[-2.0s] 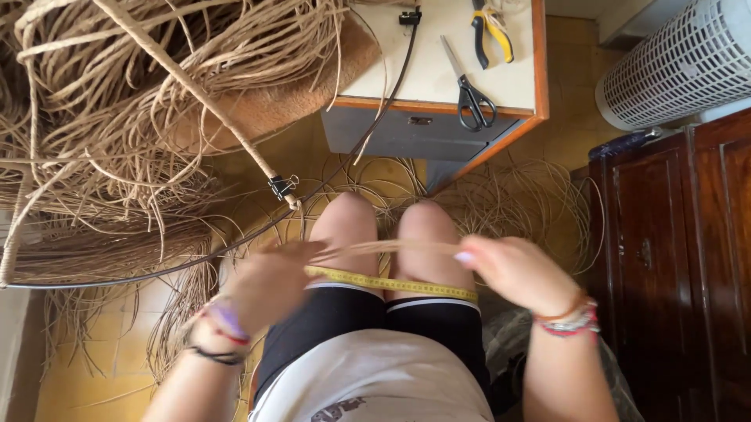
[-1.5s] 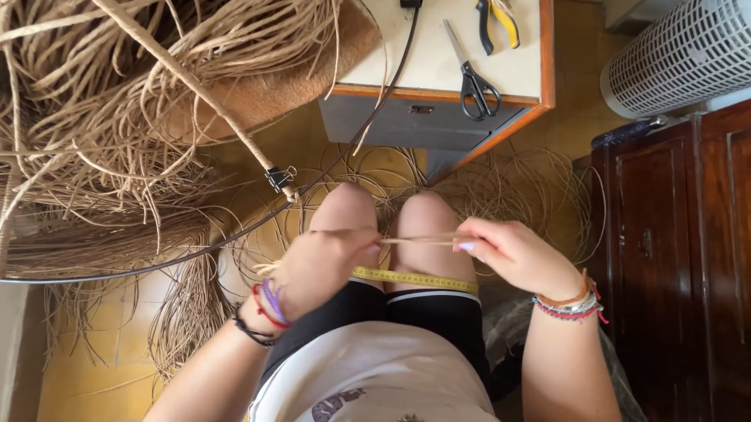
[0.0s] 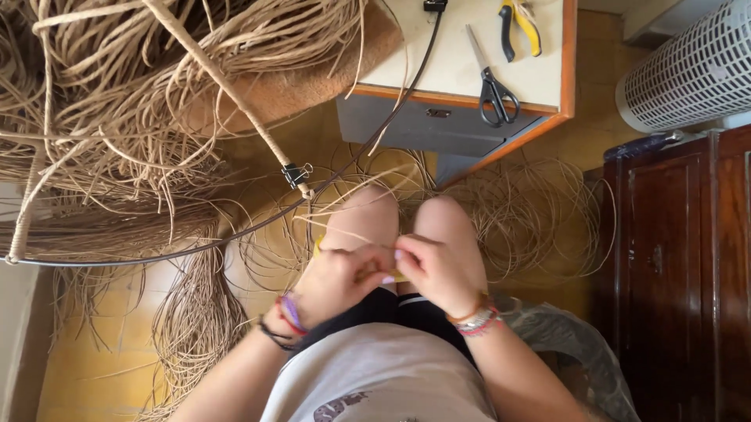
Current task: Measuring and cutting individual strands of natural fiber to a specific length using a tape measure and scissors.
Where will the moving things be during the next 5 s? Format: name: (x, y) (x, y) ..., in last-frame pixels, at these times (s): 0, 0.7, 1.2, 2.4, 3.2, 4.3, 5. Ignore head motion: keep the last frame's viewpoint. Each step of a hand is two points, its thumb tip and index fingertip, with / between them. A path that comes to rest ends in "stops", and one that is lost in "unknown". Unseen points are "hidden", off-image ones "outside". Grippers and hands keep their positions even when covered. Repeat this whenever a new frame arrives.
yellow tape measure: (399, 278) (433, 276) (435, 285) hidden (408, 269) (426, 274) (438, 275)
long tan fiber strands: (381, 247) (402, 214) (396, 236) (393, 237) (408, 265) (425, 277) (438, 269)
left hand: (386, 282)/(384, 270) (394, 295)/(396, 288) (424, 310)/(426, 303) (419, 247)/(423, 260) (316, 231)/(313, 251) (399, 253)/(398, 250) (381, 254)/(375, 255)
right hand: (398, 255)/(392, 257) (462, 249)/(457, 249) (439, 261)/(427, 255) (423, 250)/(406, 233) (514, 296)/(498, 292) (478, 286)/(470, 289) (512, 285)/(499, 286)

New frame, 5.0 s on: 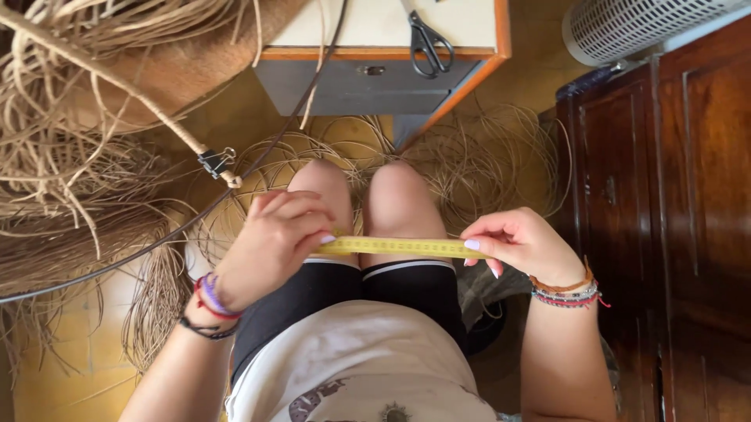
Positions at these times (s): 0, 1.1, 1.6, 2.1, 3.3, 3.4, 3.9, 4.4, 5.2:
yellow tape measure: (397, 246) (378, 231) (424, 201) (414, 207) (385, 230) (385, 224) (372, 215) stops
black-handled scissors: (421, 29) (421, 29) (421, 29) (421, 29) (421, 29) (421, 29) (421, 29) (422, 47) (389, 198)
long tan fiber strands: (397, 240) (401, 234) (413, 147) (412, 213) (389, 227) (390, 226) (381, 207) (369, 159) (394, 183)
left hand: (333, 235)/(328, 238) (331, 236)/(338, 213) (395, 240)/(397, 214) (387, 194)/(395, 185) (384, 236)/(380, 233) (384, 232)/(381, 230) (370, 213)/(371, 214) (350, 171)/(354, 169) (374, 198)/(383, 205)
right hand: (473, 244)/(462, 247) (449, 248)/(439, 246) (498, 210)/(489, 207) (466, 254)/(464, 238) (402, 231)/(401, 236) (403, 228)/(402, 231) (420, 171)/(414, 152) (433, 92)/(444, 58) (388, 257)/(392, 231)

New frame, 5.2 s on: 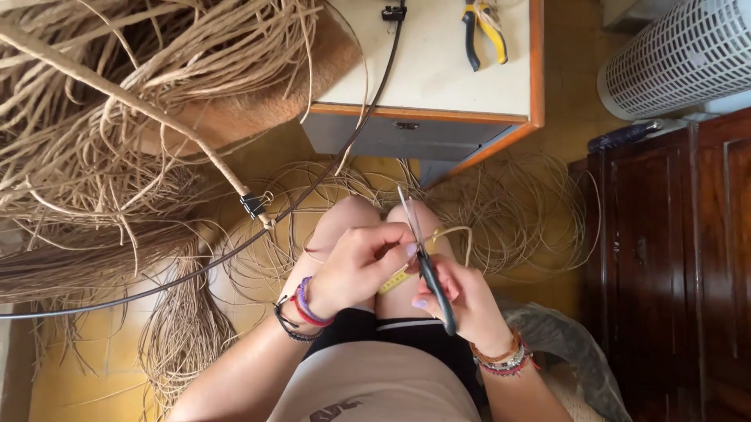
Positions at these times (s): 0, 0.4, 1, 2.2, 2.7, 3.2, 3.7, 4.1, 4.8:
black-handled scissors: (424, 260) (437, 252) (467, 97) (462, 103) stops
long tan fiber strands: (427, 239) (404, 224) (409, 219) (409, 249) (409, 252) (402, 218) (467, 283) (456, 261) (441, 268)
left hand: (406, 253)/(414, 260) (402, 238)/(403, 256) (418, 213)/(423, 220) (415, 257)/(423, 255) (411, 256)/(413, 262) (314, 204)/(325, 220) (397, 283)/(418, 263) (392, 262)/(381, 263) (403, 285)/(411, 273)
right hand: (413, 307)/(419, 282) (424, 297)/(423, 275) (478, 127)/(483, 108) (416, 274)/(417, 311) (420, 272)/(433, 314) (507, 239)/(493, 235) (501, 287)/(495, 283) (518, 273)/(510, 263) (472, 270)/(468, 268)

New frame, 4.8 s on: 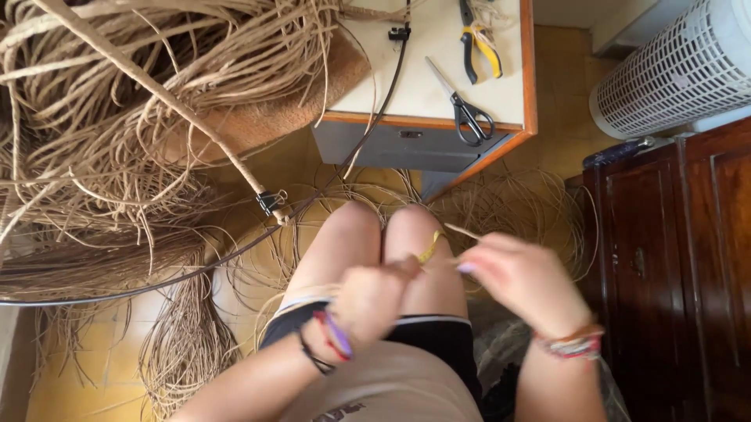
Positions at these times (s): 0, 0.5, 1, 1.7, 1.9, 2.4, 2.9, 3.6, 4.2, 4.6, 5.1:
long tan fiber strands: (440, 264) (436, 268) (444, 215) (450, 221) (439, 268) (438, 216) (444, 231) (454, 242) (438, 265) (446, 245) (428, 258)
left hand: (404, 279)/(411, 268) (417, 293)/(427, 233) (336, 250)/(327, 249) (322, 243)/(324, 240) (433, 294)/(436, 239) (330, 247)/(328, 239) (333, 247)/(338, 227) (356, 258)/(358, 246) (436, 278)/(428, 265) (382, 259)/(376, 262) (390, 265)/(392, 263)
right hand: (470, 266)/(466, 264) (462, 273)/(460, 266) (553, 260)/(550, 250) (574, 260)/(571, 250) (470, 274)/(468, 267) (541, 263)/(539, 255) (546, 260)/(542, 248) (540, 263)/(536, 252) (452, 268)/(453, 270) (509, 254)/(508, 250) (458, 265)/(455, 256)

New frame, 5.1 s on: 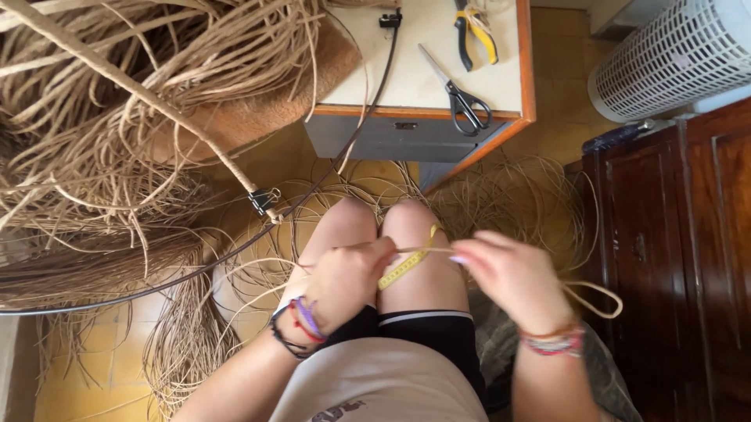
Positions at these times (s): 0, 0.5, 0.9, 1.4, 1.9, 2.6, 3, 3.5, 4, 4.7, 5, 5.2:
long tan fiber strands: (428, 250) (443, 263) (412, 239) (436, 250) (415, 252) (419, 272) (412, 227) (428, 237) (423, 272) (429, 266) (424, 257) (428, 258)
left hand: (389, 259)/(391, 257) (437, 277)/(428, 253) (394, 249)/(389, 259) (393, 254)/(384, 264) (390, 258)/(387, 264) (423, 281)/(412, 270) (326, 247)/(318, 249) (343, 255)/(353, 251) (415, 279)/(416, 267) (400, 281)/(398, 279) (375, 272)/(367, 273) (421, 267)/(420, 264)
right hand: (458, 257)/(456, 247) (454, 263)/(454, 268) (442, 285)/(435, 240) (480, 238)/(459, 227) (436, 262)/(427, 250) (433, 271)/(414, 258) (504, 254)/(497, 254) (508, 259)/(499, 251) (438, 269)/(430, 262) (460, 268)/(452, 263) (472, 258)/(466, 257) (445, 257)/(430, 250)

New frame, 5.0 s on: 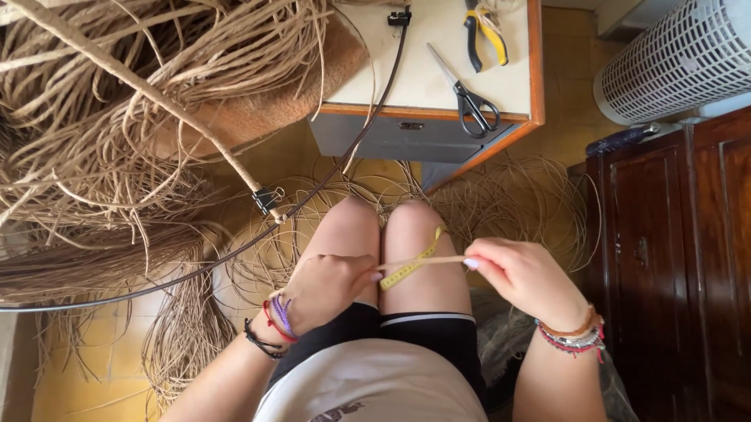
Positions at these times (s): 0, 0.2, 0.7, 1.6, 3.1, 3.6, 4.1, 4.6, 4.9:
black-handled scissors: (464, 94) (464, 94) (464, 94) (434, 254) (469, 100) (462, 93) stops
long tan fiber strands: (425, 260) (429, 261) (401, 205) (412, 234) (417, 195) (410, 189) (423, 204) (421, 207) (416, 218)
left hand: (375, 274)/(367, 275) (422, 270)/(421, 266) (389, 215)/(388, 231) (399, 244)/(401, 259) (417, 199)/(427, 209) (411, 194)/(425, 196) (420, 208)/(439, 201) (420, 210)/(441, 219) (405, 204)/(414, 214)
right hand: (473, 261)/(467, 260) (445, 260)/(430, 253) (486, 132)/(494, 97) (425, 299)/(423, 276) (473, 134)/(482, 111) (441, 230)/(428, 242) (428, 234)/(411, 257) (429, 233)/(406, 209) (443, 235)/(438, 250)

